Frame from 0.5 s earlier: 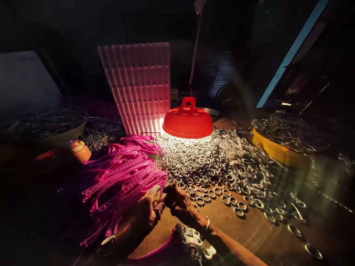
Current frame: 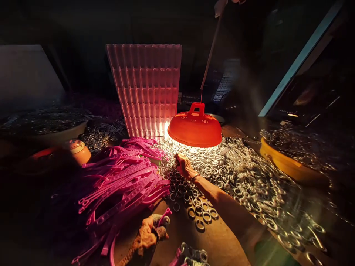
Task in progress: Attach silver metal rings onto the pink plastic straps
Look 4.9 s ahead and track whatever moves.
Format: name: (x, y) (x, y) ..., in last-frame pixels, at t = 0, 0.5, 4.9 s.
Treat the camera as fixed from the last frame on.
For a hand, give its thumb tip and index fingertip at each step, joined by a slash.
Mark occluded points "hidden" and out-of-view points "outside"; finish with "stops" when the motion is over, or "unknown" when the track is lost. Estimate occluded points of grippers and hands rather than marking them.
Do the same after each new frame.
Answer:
right hand: (178, 163)/(174, 161) (175, 156)/(171, 156) (173, 213)/(172, 214)

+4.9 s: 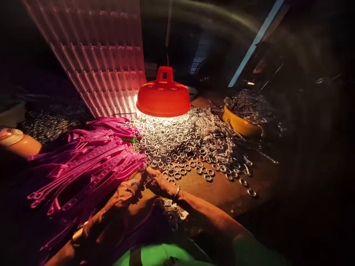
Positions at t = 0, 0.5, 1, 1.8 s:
pink plastic strap: (140, 182) (141, 202) (144, 236) (150, 223)

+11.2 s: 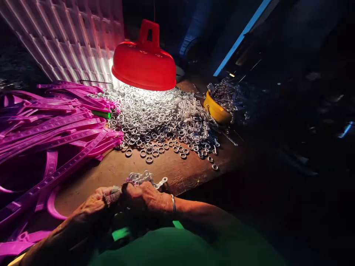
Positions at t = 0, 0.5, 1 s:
right hand: (127, 206)/(125, 196) (128, 192)/(131, 178) (130, 190)/(127, 187)

